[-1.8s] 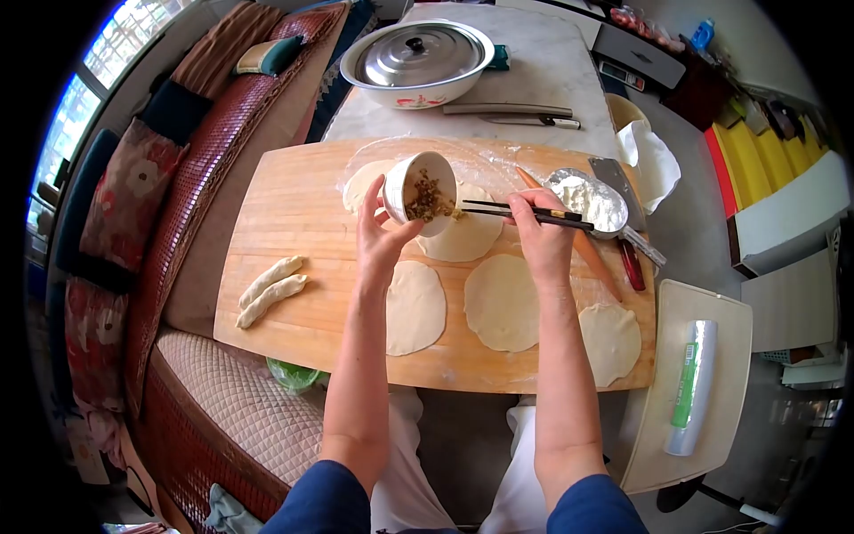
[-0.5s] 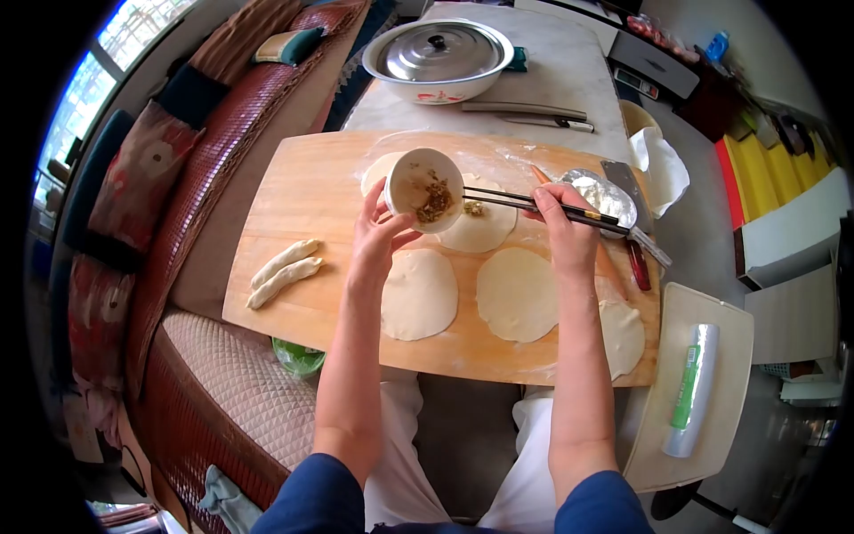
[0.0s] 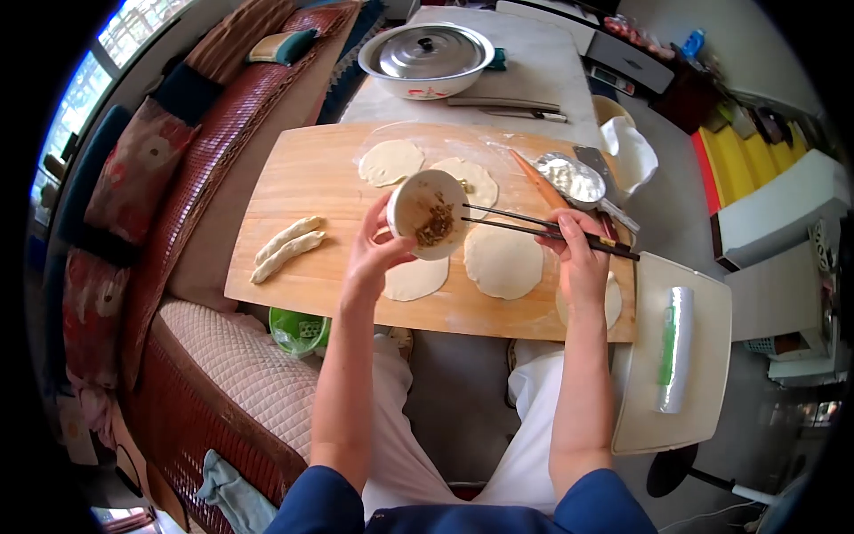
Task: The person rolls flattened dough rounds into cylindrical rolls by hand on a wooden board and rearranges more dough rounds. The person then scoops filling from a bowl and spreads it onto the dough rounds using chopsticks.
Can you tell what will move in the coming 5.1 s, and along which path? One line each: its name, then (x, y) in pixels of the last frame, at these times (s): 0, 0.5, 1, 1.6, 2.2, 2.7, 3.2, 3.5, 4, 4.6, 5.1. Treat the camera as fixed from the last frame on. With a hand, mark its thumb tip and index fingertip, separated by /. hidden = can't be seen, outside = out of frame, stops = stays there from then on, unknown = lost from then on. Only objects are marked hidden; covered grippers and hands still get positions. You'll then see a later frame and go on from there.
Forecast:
small white bowl of filling: (428, 214) (498, 236) (493, 228) (503, 236) (500, 233) (490, 223) (494, 227) (498, 230) (493, 227) (493, 212) (481, 204)
black chopstick: (544, 224) (606, 249) (604, 251) (573, 258) (567, 255) (588, 255) (574, 250) (569, 251) (579, 251) (588, 256) (590, 257)
black chopstick: (548, 235) (607, 258) (606, 260) (575, 265) (569, 261) (591, 262) (578, 257) (572, 257) (583, 257) (591, 261) (591, 261)
left hand: (413, 240)/(391, 196) (488, 264)/(473, 206) (483, 254)/(467, 197) (494, 263)/(481, 207) (491, 262)/(478, 205) (482, 250)/(458, 201) (483, 252)/(466, 200) (488, 255)/(470, 202) (482, 253)/(463, 201) (479, 231)/(461, 191) (455, 216)/(460, 209)
right hand: (567, 217)/(554, 216) (629, 244)/(617, 242) (625, 244)/(613, 245) (570, 247)/(569, 253) (568, 242)/(565, 251) (593, 241)/(587, 249) (585, 234)/(578, 245) (575, 234)/(571, 246) (587, 236)/(583, 246) (603, 237)/(593, 250) (608, 235)/(597, 252)

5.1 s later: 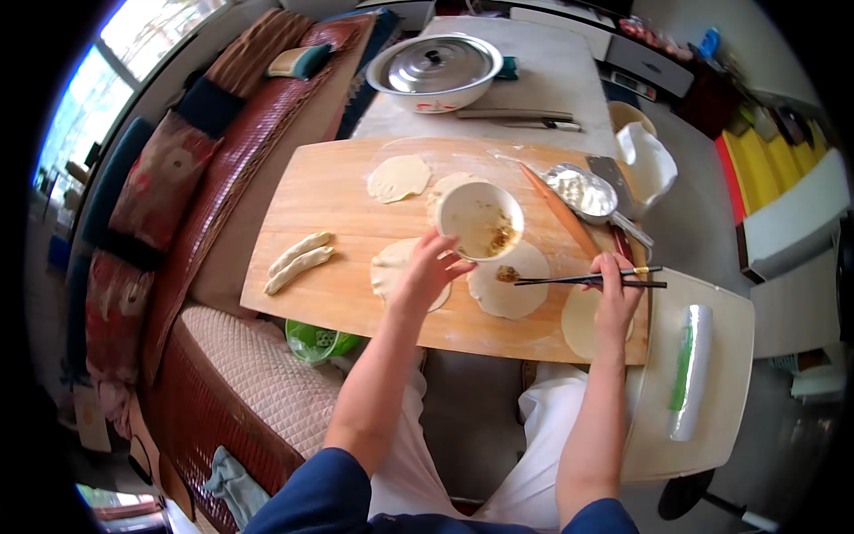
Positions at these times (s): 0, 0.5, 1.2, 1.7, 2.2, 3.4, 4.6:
small white bowl of filling: (479, 222) (475, 227) (479, 246) (457, 226) (472, 233) (479, 236) (485, 241)
black chopstick: (590, 276) (599, 275) (608, 274) (603, 272) (567, 289) (517, 291) (526, 284)
black chopstick: (591, 282) (601, 280) (610, 280) (605, 277) (570, 293) (522, 297) (532, 291)
left hand: (451, 234)/(459, 226) (444, 233)/(454, 230) (471, 268)/(453, 221) (425, 231)/(434, 230) (436, 232)/(453, 231) (443, 240)/(470, 244) (451, 249)/(477, 248)
right hand: (610, 253)/(598, 271) (624, 251)/(608, 267) (632, 252)/(617, 268) (627, 251)/(613, 265) (556, 271)/(567, 274) (502, 301)/(510, 297) (509, 296)/(514, 292)

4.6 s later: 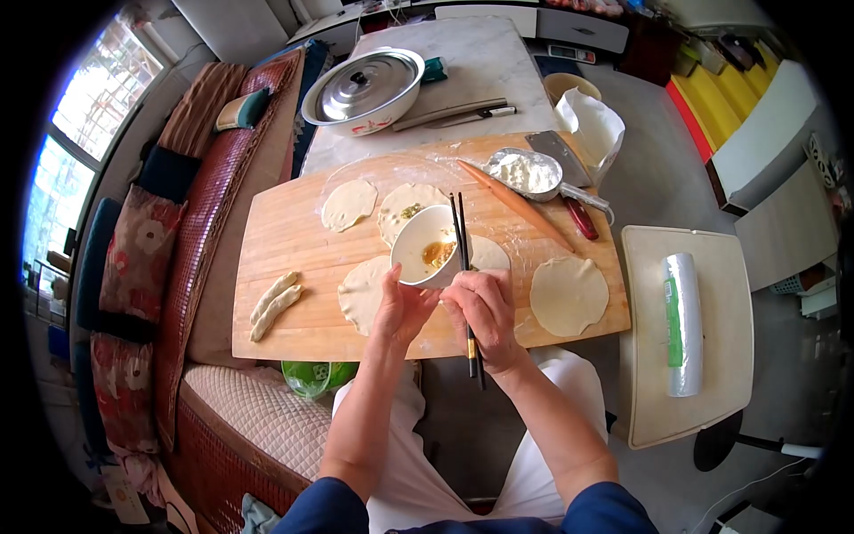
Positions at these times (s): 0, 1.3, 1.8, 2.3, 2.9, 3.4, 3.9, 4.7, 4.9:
small white bowl of filling: (430, 247) (419, 241) (406, 240) (330, 238) (298, 244) stops
black chopstick: (463, 280) (453, 282) (422, 299) (371, 309) (293, 249) (293, 240) stops
black chopstick: (471, 286) (459, 287) (430, 302) (379, 313) (299, 247) (297, 240) stops
left hand: (396, 263)/(425, 255) (404, 265)/(427, 258) (392, 262)/(393, 248) (319, 261)/(322, 252) (299, 258)/(291, 253) (292, 254)/(287, 255) (290, 257)/(282, 263) (283, 264)/(283, 268) (312, 262)/(306, 274)
right hand: (447, 296)/(449, 292) (435, 303)/(435, 295) (417, 324)/(409, 315) (368, 325)/(363, 311) (298, 254)/(285, 252) (295, 246)/(295, 245) (397, 210)/(383, 206) (500, 273)/(500, 271) (478, 279)/(476, 277)

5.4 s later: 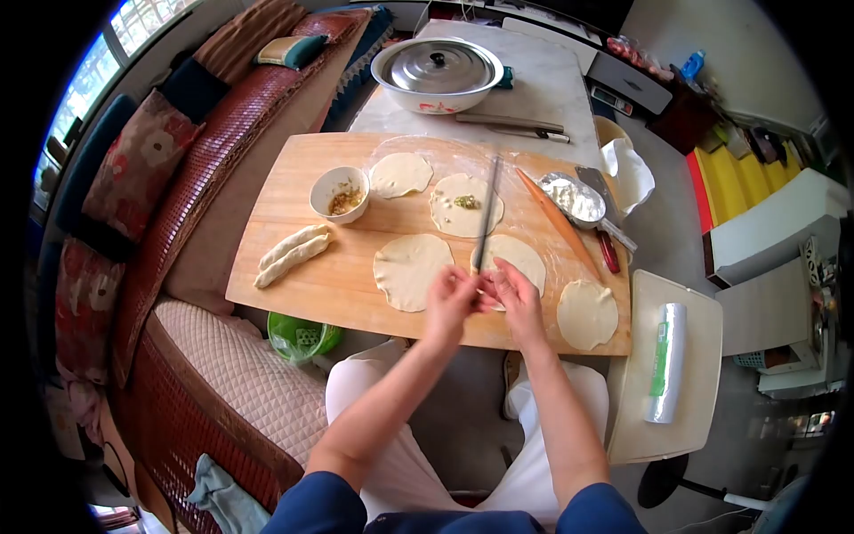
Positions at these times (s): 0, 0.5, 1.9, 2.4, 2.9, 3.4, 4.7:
black chopstick: (484, 227) (542, 295) (542, 281) (547, 279) (530, 281) (524, 295) (530, 284)
black chopstick: (487, 230) (543, 299) (536, 287) (544, 280) (527, 282) (520, 295) (526, 288)
left hand: (474, 274)/(470, 278) (441, 262)/(444, 265) (458, 259)/(459, 257) (458, 256)/(458, 254) (450, 253)/(452, 251) stops
right hand: (499, 273)/(494, 259) (560, 323)/(560, 307) (566, 308)/(560, 292) (568, 305)/(565, 293) (555, 309)/(552, 296) (549, 323)/(544, 309) (551, 318)/(548, 304)

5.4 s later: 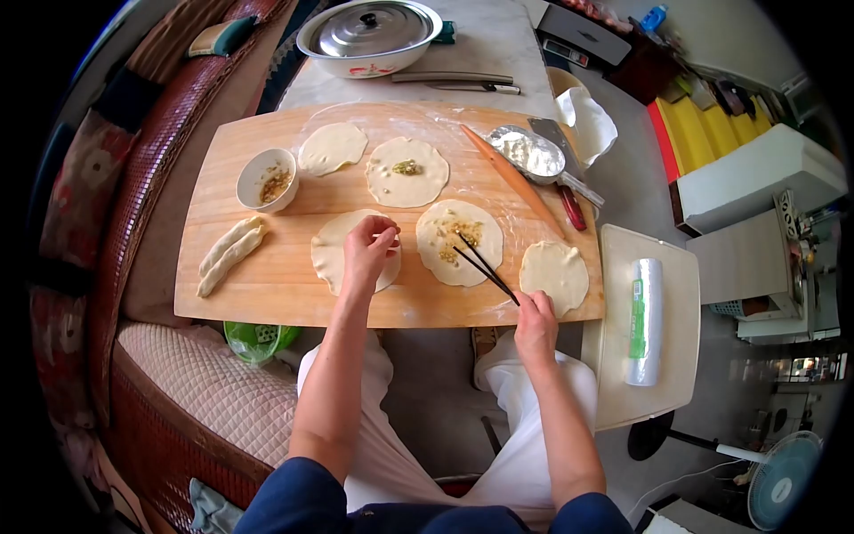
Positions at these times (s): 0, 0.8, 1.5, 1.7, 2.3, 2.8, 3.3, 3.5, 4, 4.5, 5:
black chopstick: (492, 272) (445, 288) (423, 277) (437, 282) (436, 284) (439, 290) (447, 290) (435, 277) (420, 272) (418, 266) (413, 265)
black chopstick: (490, 279) (447, 291) (425, 279) (442, 284) (437, 286) (441, 293) (458, 293) (486, 274) (520, 270) (509, 281) (492, 276)
left hand: (391, 228)/(394, 225) (450, 296)/(441, 287) (417, 286)/(416, 285) (436, 291)/(434, 289) (425, 294)/(424, 295) (442, 297)/(437, 297) (453, 286)/(448, 288) (444, 276)/(440, 279) (429, 268)/(425, 270) (427, 263)/(422, 266) (421, 262)/(417, 264)
right hand: (522, 308)/(517, 293) (437, 312)/(437, 308) (519, 299)/(519, 283) (538, 296)/(538, 281) (543, 291)/(539, 280) (452, 318)/(451, 317) (450, 320)/(453, 310) (495, 309)/(494, 298) (552, 289)/(545, 281) (552, 296)/(543, 290) (535, 292)/(525, 285)

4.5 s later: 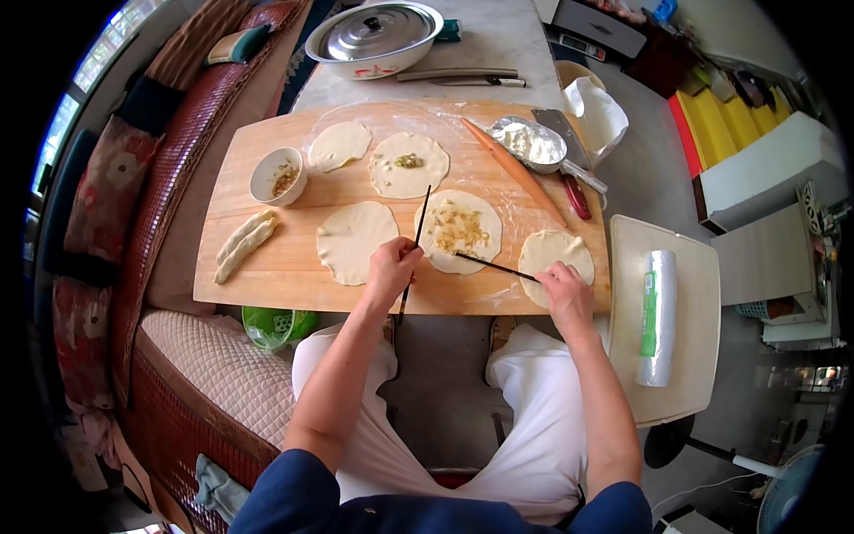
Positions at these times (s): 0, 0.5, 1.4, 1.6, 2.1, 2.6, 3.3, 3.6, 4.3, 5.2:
black chopstick: (414, 254) (408, 252) (403, 248) (405, 248) (409, 249) (400, 245) (404, 245) (403, 246) (402, 245) (367, 225)
black chopstick: (504, 270) (487, 264) (516, 242) (517, 256) (512, 244) (511, 254) (526, 258) (517, 261) (495, 250) (443, 189)
left hand: (421, 250)/(418, 253) (415, 249)/(413, 252) (410, 244)/(408, 247) (411, 244)/(410, 247) (412, 245)/(411, 247) (403, 242)/(402, 245) (407, 241)/(407, 244) (407, 242)/(406, 244) (406, 240)/(404, 242) (371, 218)/(373, 225)
right hand: (550, 285)/(540, 279) (531, 280)/(521, 273) (549, 268)/(543, 257) (549, 281)/(542, 272) (542, 270)/(537, 261) (545, 276)/(539, 267) (565, 273)/(559, 265) (559, 276)/(553, 269) (538, 263)/(530, 257) (475, 199)/(469, 196)

